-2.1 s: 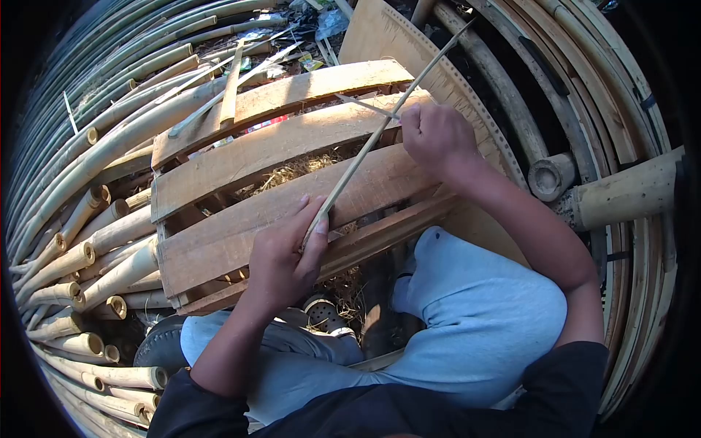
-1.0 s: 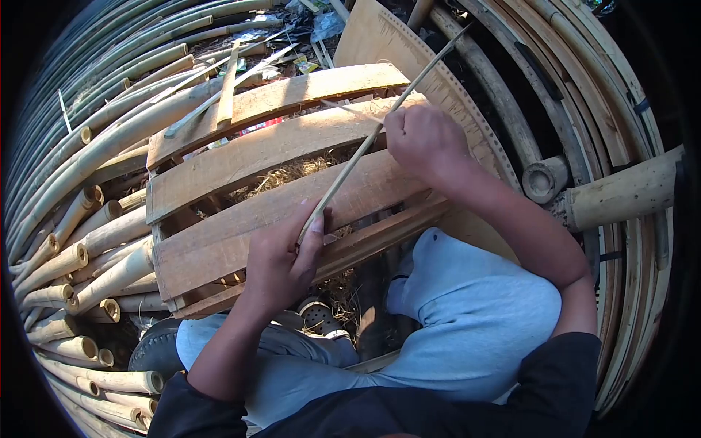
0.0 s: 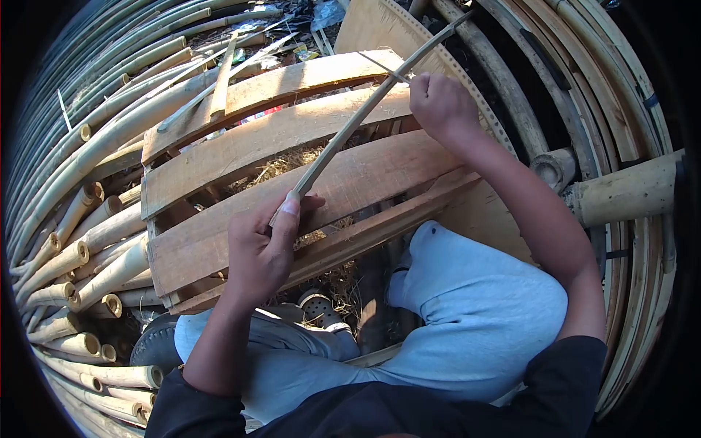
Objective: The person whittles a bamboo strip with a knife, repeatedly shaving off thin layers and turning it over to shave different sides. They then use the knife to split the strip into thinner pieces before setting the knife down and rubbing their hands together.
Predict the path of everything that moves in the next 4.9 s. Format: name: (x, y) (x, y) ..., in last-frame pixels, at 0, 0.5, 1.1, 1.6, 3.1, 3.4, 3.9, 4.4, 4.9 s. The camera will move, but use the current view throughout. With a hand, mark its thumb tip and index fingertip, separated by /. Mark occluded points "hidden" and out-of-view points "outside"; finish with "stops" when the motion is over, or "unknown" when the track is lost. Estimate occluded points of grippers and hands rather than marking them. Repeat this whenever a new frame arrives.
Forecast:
knife with pink handle: (403, 79) (409, 68) (402, 76) (358, 123) (362, 151) (356, 146) (348, 161) (395, 76) (363, 99)
left hand: (291, 195)/(313, 195) (300, 205)/(318, 200) (304, 210)/(317, 202) (296, 201)/(312, 196) (305, 209)/(317, 192) (302, 208)/(314, 194) (297, 202)/(313, 195) (288, 193)/(312, 198) (247, 181)/(299, 201)
right hand: (416, 79)/(420, 98) (423, 65)/(428, 88) (412, 71)/(421, 86) (373, 112)/(383, 129) (382, 121)/(398, 141) (384, 116)/(397, 135) (357, 151)/(368, 168) (400, 80)/(407, 106) (377, 94)/(388, 117)

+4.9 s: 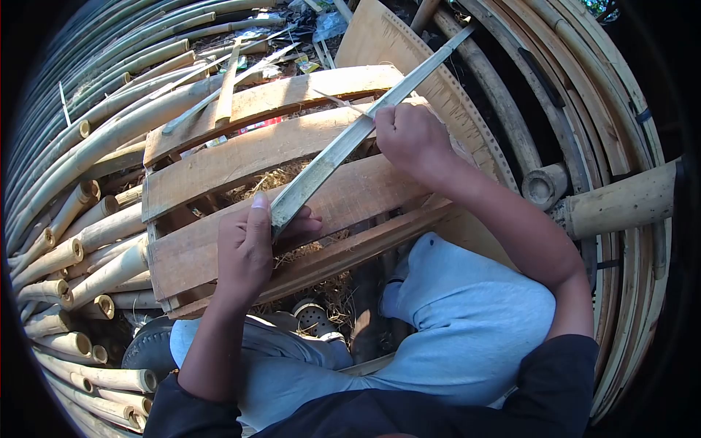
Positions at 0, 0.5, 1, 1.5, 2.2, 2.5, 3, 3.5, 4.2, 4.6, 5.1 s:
long thin bamboo strip: (359, 129) (360, 130) (375, 141) (378, 143) (385, 138) (387, 137) stops
knife with pink handle: (367, 114) (361, 136) (336, 190) (349, 185) (362, 183) (355, 185) (366, 165) (378, 149) (361, 181) (379, 152) (408, 106)
left hand: (256, 189)/(304, 211) (312, 221)/(312, 199) (320, 248)/(317, 210) (321, 251)/(316, 222) (334, 247)/(323, 209) (335, 243)/(323, 207) (331, 243)/(324, 207) (330, 242)/(322, 208) (331, 238)/(323, 204) (330, 240)/(324, 207) (329, 239)/(321, 210)
right hand: (382, 110)/(390, 132) (372, 138)/(400, 159) (346, 201)/(366, 198) (357, 196)/(379, 191) (371, 184)/(391, 183) (367, 180)/(386, 179) (373, 176)/(392, 177) (383, 160)/(399, 161) (366, 188)/(385, 185) (383, 159)/(401, 163) (411, 121)/(426, 130)

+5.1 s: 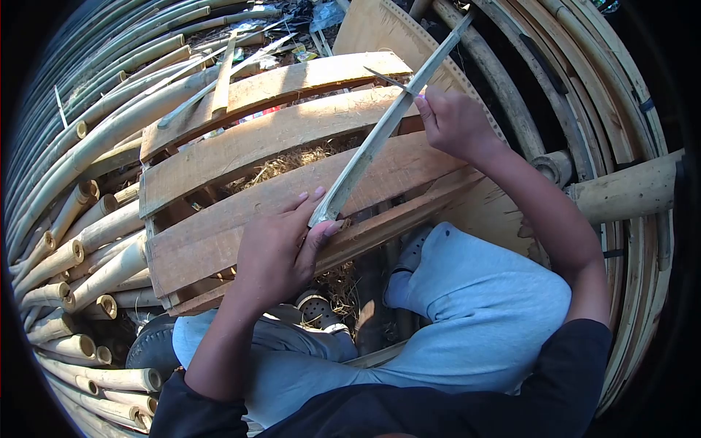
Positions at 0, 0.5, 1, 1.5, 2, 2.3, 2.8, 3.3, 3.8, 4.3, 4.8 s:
long thin bamboo strip: (391, 117) (390, 117) (390, 117) (390, 120) (390, 119) (354, 114) (328, 106) (323, 113) (333, 113) (376, 129) (400, 133)
knife with pink handle: (410, 91) (376, 140) (384, 122) (432, 80) (405, 93) (450, 74) (399, 117) (364, 125) (449, 107) (464, 118) (451, 122)
left hand: (332, 228)/(322, 198) (335, 228)/(327, 193) (337, 231)/(327, 198) (336, 229)/(325, 198) (338, 230)/(329, 201) (293, 200)/(309, 190) (227, 184)/(274, 176) (240, 189)/(281, 180) (256, 194)/(282, 179) (301, 263)/(289, 242) (331, 305)/(310, 288)
right hand: (413, 106)/(429, 115) (392, 131)/(412, 139) (389, 139)/(408, 145) (433, 84)/(444, 97) (411, 101)/(422, 112) (457, 77)/(449, 103) (402, 121)/(407, 131) (372, 129)/(375, 126) (446, 102)/(445, 106) (454, 83)/(444, 101) (419, 104)/(438, 120)

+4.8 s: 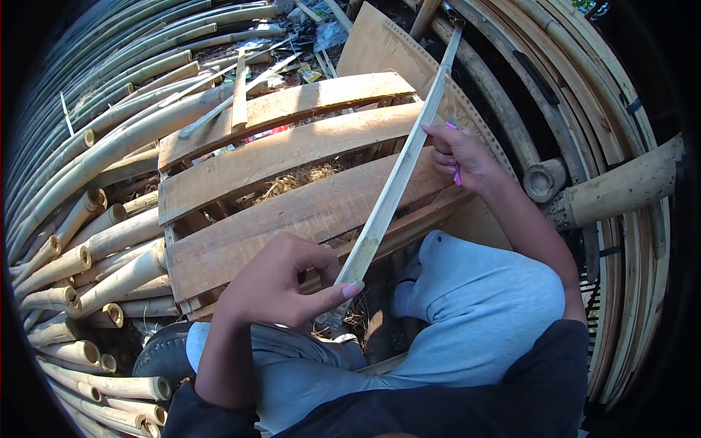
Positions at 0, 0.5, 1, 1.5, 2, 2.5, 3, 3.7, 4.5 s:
long thin bamboo strip: (413, 147) (372, 148) (341, 122) (318, 105) (305, 100) (326, 134) (344, 160) (343, 177) (347, 176)
knife with pink handle: (453, 137) (433, 135) (436, 136) (438, 134) (449, 125) (455, 117) (436, 132) (418, 156) (415, 170)
left hand: (357, 298)/(335, 287) (323, 265)/(312, 252) (271, 224)/(266, 213) (217, 207)/(219, 188) (182, 198)/(188, 178) (173, 199)/(182, 178) (246, 217)/(251, 185) (285, 218)/(276, 209) (287, 214)/(284, 201)
right hand: (425, 122)/(442, 136) (405, 142)/(409, 153) (412, 142)/(412, 154) (415, 138)/(415, 153) (425, 126)/(430, 130) (442, 117)/(455, 100) (421, 138)/(425, 134) (420, 152)/(409, 141) (413, 162)/(412, 138)

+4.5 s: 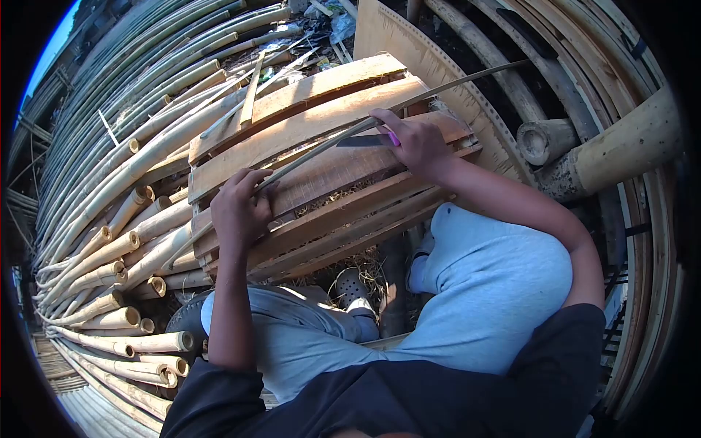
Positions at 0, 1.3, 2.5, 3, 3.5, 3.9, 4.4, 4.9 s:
long thin bamboo strip: (315, 151) (286, 168) (285, 124) (298, 114) (302, 116) (301, 119) (322, 131) (340, 141)
knife with pink handle: (383, 139) (489, 133) (411, 90) (374, 71) (365, 77) (373, 78) (387, 86) (393, 94)
left hand: (270, 185)/(267, 175) (262, 189)/(254, 176) (244, 180)/(242, 168) (233, 179)/(234, 170) (210, 185)/(211, 179) (199, 200)/(201, 189) (238, 189)/(238, 181) (288, 197)/(281, 190)
right hand: (382, 132)/(374, 111) (495, 118)/(497, 96) (393, 102)/(413, 91) (380, 78)/(379, 67) (374, 82)/(374, 76) (379, 86)/(380, 76) (396, 94)/(398, 89) (405, 103)/(402, 97)

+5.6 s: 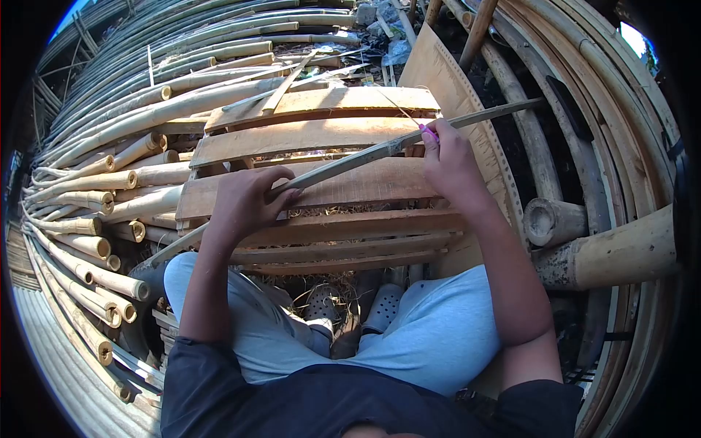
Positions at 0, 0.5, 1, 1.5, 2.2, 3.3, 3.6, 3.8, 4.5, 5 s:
long thin bamboo strip: (337, 166) (331, 163) (317, 169) (314, 167) stops
knife with pink handle: (421, 126) (425, 123) (392, 136) (360, 151) (372, 137) (355, 149) (373, 143) (373, 137) (345, 152) (401, 120)
left hand: (297, 192)/(282, 189) (278, 197)/(264, 193) (292, 183)/(293, 164) (295, 183)/(291, 167) (293, 183)/(291, 170) (290, 175)/(290, 166) (289, 177)/(288, 165) (289, 181)/(288, 170) stops
right hand: (426, 132)/(431, 130) (423, 131)/(434, 123) (391, 140)/(396, 134) (374, 142)/(382, 167) (380, 134)/(389, 159) (367, 143)/(380, 163) (383, 133)/(394, 151) (384, 129)/(396, 149) (358, 144)/(374, 164) (410, 116)/(418, 136)

